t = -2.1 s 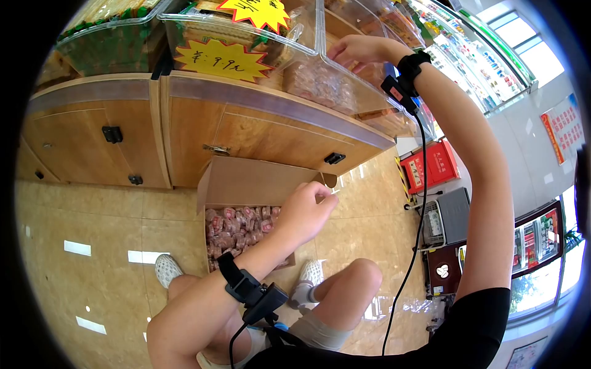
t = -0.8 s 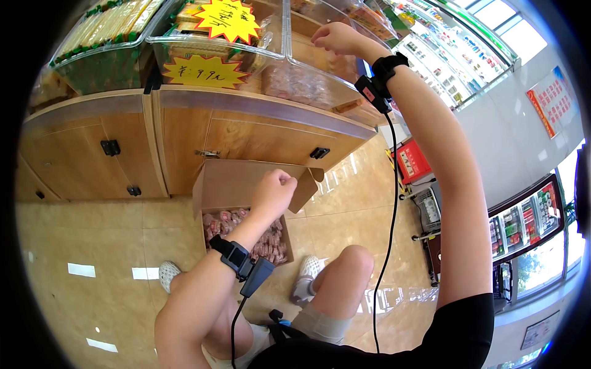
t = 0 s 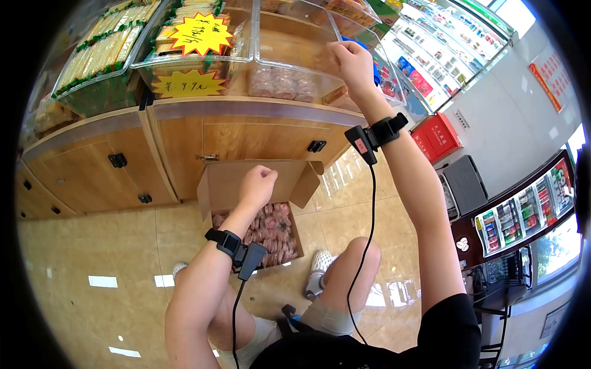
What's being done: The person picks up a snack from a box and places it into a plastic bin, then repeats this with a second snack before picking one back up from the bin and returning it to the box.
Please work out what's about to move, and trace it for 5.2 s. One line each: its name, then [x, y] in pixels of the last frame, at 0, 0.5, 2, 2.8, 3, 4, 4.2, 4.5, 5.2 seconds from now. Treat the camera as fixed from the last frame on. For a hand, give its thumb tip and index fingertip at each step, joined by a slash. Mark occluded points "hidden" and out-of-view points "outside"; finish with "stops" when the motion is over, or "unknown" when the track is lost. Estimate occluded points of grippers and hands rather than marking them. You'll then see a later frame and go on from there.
left hand: [274, 172]/[271, 176] [280, 175]/[275, 178] [251, 167]/[247, 171] [255, 176]/[250, 180] [261, 184]/[255, 188] [244, 211]/[240, 213] [253, 211]/[249, 214] [258, 210]/[254, 210] [253, 212]/[252, 214]
right hand: [332, 46]/[330, 48] [341, 118]/[343, 124] [311, 166]/[319, 180] [311, 174]/[305, 181] [311, 176]/[304, 182] [311, 184]/[305, 189] stops

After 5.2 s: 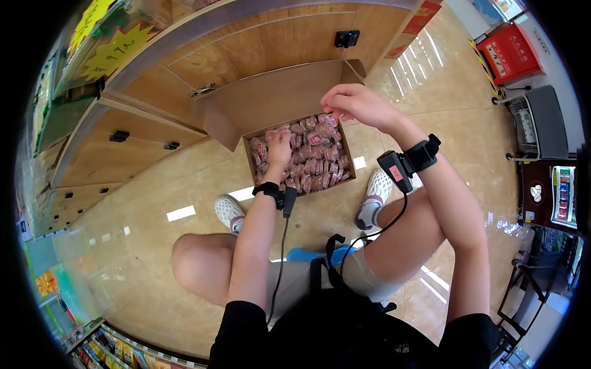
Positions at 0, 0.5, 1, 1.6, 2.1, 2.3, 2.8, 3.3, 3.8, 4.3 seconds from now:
small wrapped snack with pink label: [285, 132] [278, 119] [261, 113] [268, 115] [267, 102] [269, 93] [266, 97] [251, 85] [233, 34] hidden
left hand: [286, 132]/[288, 133] [275, 113]/[280, 118] [251, 110]/[261, 110] [257, 101]/[272, 109] [252, 104]/[254, 93] [263, 108]/[263, 100] [261, 101]/[261, 94] [247, 88]/[245, 77] [229, 101]/[219, 84] [230, 99]/[226, 84]
right hand: [331, 100]/[325, 106] [314, 100]/[315, 102] [300, 91]/[305, 102] [286, 96]/[275, 100] [285, 94]/[277, 93] [287, 88]/[275, 85] [274, 89]/[264, 80] [252, 82]/[247, 71] [242, 19]/[235, 12] unknown

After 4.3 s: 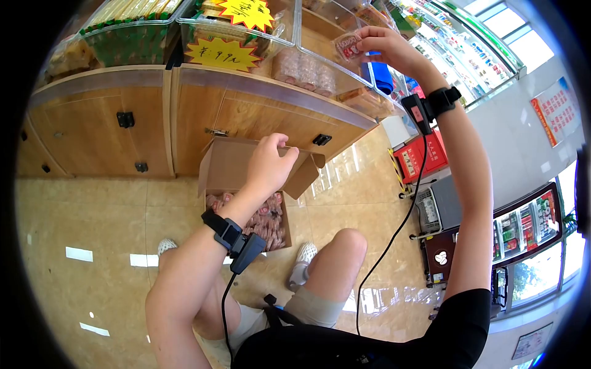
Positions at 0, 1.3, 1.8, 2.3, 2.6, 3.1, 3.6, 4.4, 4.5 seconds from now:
small wrapped snack with pink label: [348, 47] [333, 51] [328, 55] [330, 56] hidden hidden hidden hidden hidden
left hand: [294, 149]/[284, 139] [293, 149]/[285, 142] [301, 151]/[292, 143] [300, 151]/[292, 143] [298, 150]/[290, 143] [290, 149]/[282, 144] [278, 140]/[273, 139] [272, 138]/[269, 137] [270, 141]/[267, 139]
right hand: [360, 45]/[353, 41] [337, 62]/[330, 55] [333, 63]/[322, 60] [336, 59]/[322, 57] [340, 59]/[330, 54] [343, 53]/[339, 50] [363, 60]/[366, 55] [337, 143]/[335, 139] [331, 149]/[327, 146]

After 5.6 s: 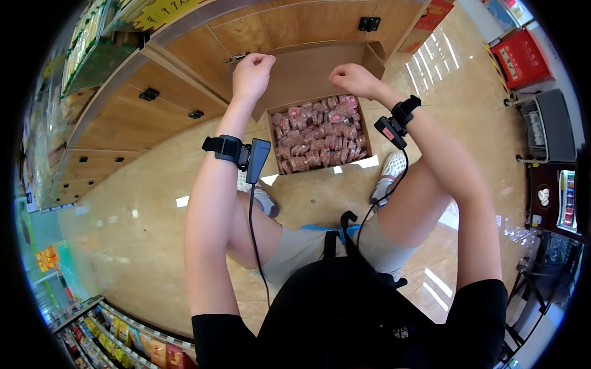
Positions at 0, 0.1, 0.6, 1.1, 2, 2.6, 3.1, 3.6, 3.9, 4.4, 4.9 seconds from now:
small wrapped snack with pink label: hidden hidden hidden hidden [281, 119] [270, 113] [301, 82] [304, 83] [298, 84] stops
left hand: [271, 57]/[269, 61] [270, 62]/[268, 66] [274, 108]/[271, 110] [296, 133]/[289, 132] [297, 131]/[284, 122] [281, 121]/[276, 118] [303, 89]/[297, 82] [289, 86]/[297, 83] [277, 81]/[292, 84] [290, 81]/[302, 81] [272, 59]/[299, 75]
right hand: [332, 80]/[333, 81] [331, 82]/[332, 82] [327, 87]/[329, 87] [327, 88]/[327, 88] [354, 82]/[352, 86] [350, 88]/[348, 91] [329, 104]/[330, 101] [323, 83]/[318, 80] [314, 73]/[304, 75] [309, 76]/[301, 77] [307, 82]/[306, 66]

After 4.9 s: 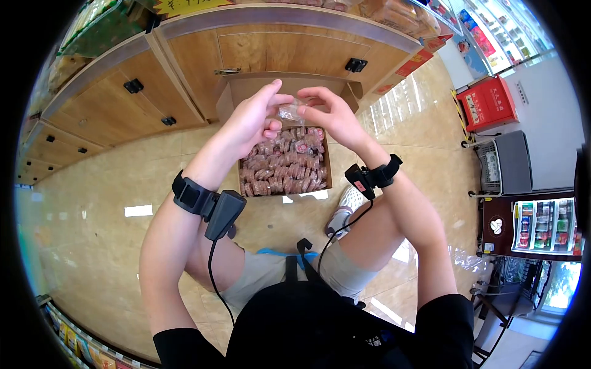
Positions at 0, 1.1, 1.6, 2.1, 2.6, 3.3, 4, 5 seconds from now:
small wrapped snack with pink label: [291, 113] [316, 92] [336, 56] outside outside outside outside hidden
left hand: [278, 83]/[292, 103] [271, 65]/[285, 84] [260, 57]/[277, 70] [260, 54]/[280, 69] [264, 54]/[287, 67] [225, 36]/[250, 43] [231, 30]/[256, 34] [241, 26]/[263, 34]
right hand: [301, 111]/[301, 95] [324, 89]/[320, 89] [355, 52]/[350, 52] outside outside outside outside outside

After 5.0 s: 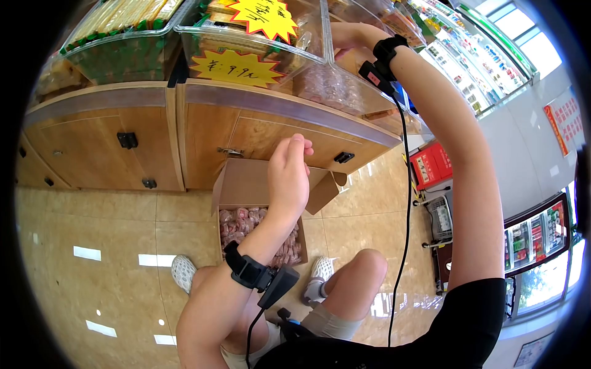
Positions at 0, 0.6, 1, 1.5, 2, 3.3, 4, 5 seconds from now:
left hand: [298, 135]/[311, 146] [307, 149]/[316, 160] [285, 151]/[292, 159] [252, 131]/[269, 138] [260, 138]/[275, 142] [265, 161]/[272, 168] [252, 173]/[249, 179] [252, 211]/[248, 217]
right hand: [320, 52]/[315, 52] [327, 44]/[323, 43] [348, 40]/[344, 41] [378, 59]/[370, 60] [413, 111]/[404, 105] [332, 190]/[328, 195] [328, 196]/[325, 199] [325, 208]/[321, 210]

